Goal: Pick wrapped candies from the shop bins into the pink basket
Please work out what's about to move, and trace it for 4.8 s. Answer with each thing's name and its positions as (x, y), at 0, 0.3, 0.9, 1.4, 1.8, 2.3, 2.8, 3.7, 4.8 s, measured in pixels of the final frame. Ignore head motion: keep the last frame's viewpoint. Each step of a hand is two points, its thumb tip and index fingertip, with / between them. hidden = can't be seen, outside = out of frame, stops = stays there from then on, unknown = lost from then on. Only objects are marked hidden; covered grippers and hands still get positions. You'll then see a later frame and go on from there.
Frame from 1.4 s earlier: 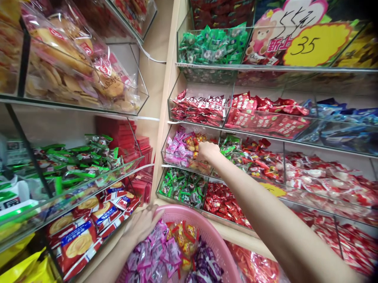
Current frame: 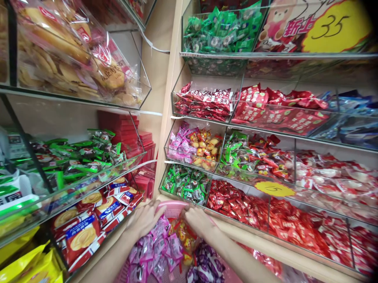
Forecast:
gold and red wrapped candy: hidden hidden hidden hidden (207, 140) (192, 149) hidden hidden hidden
right hand: (187, 214)/(185, 217) (183, 212)/(183, 214) (180, 212)/(179, 211) (208, 140)/(208, 141) (212, 140)/(210, 143) (194, 152)/(194, 153) (174, 215)/(179, 211) (191, 141)/(193, 143) (200, 137)/(198, 137)

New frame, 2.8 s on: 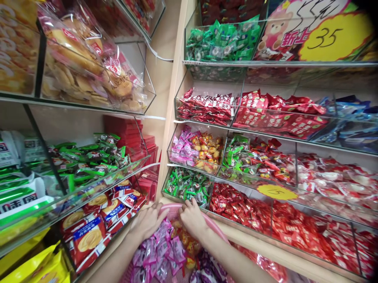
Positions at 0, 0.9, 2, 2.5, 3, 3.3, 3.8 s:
gold and red wrapped candy: hidden (195, 140) (198, 142) (196, 218) hidden hidden hidden
right hand: (177, 218)/(182, 214) (194, 145)/(196, 146) (203, 141)/(201, 140) (200, 211)/(199, 215) (195, 218)/(195, 222) (192, 217)/(191, 215) (205, 157)/(202, 155)

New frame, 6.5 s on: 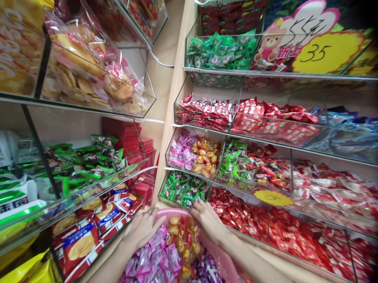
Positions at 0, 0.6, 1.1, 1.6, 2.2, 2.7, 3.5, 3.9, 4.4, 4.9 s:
gold and red wrapped candy: hidden hidden (208, 145) (191, 209) (204, 236) (202, 236) stops
right hand: (193, 214)/(193, 218) (206, 154)/(206, 157) (211, 144)/(210, 145) (194, 204)/(195, 208) (210, 228)/(209, 234) (198, 227)/(195, 232) (202, 160)/(200, 158) (200, 158)/(204, 153) (204, 156)/(203, 154) (203, 154)/(203, 153)

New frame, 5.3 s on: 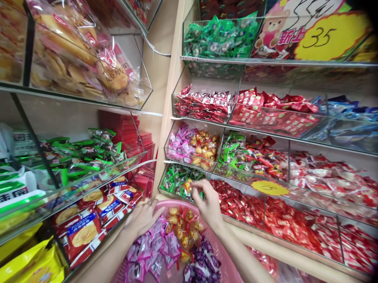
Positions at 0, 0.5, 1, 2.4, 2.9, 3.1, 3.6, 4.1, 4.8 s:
gold and red wrapped candy: (188, 186) (185, 218) hidden hidden hidden hidden hidden hidden hidden
gold and red wrapped candy: hidden hidden hidden (195, 141) (189, 208) (185, 216) hidden hidden hidden
right hand: (195, 189)/(191, 189) (189, 222)/(186, 225) (185, 226)/(185, 226) (200, 143)/(198, 137) (190, 210)/(184, 201) (186, 218)/(181, 208) (181, 219)/(180, 216) (176, 210)/(177, 204) (193, 142)/(192, 146)

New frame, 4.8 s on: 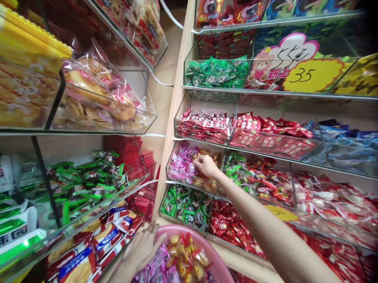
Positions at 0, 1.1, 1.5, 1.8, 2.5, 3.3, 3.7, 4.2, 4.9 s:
right hand: (195, 162)/(194, 167) (192, 169)/(190, 160) (196, 154)/(199, 151) (188, 151)/(191, 149) (194, 167)/(192, 164) (193, 169)/(192, 165) (192, 170)/(192, 161) (196, 162)/(194, 159) (195, 160)/(198, 164)

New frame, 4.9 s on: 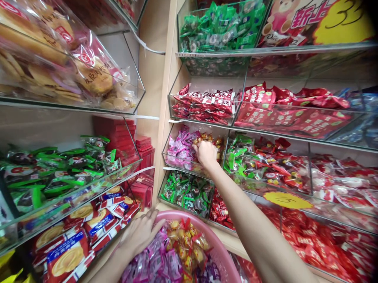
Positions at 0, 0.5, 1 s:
gold and red wrapped candy: (197, 142) (189, 178) (194, 247)
right hand: (194, 145)/(197, 149) (191, 173)/(186, 171) (191, 233)/(204, 249)

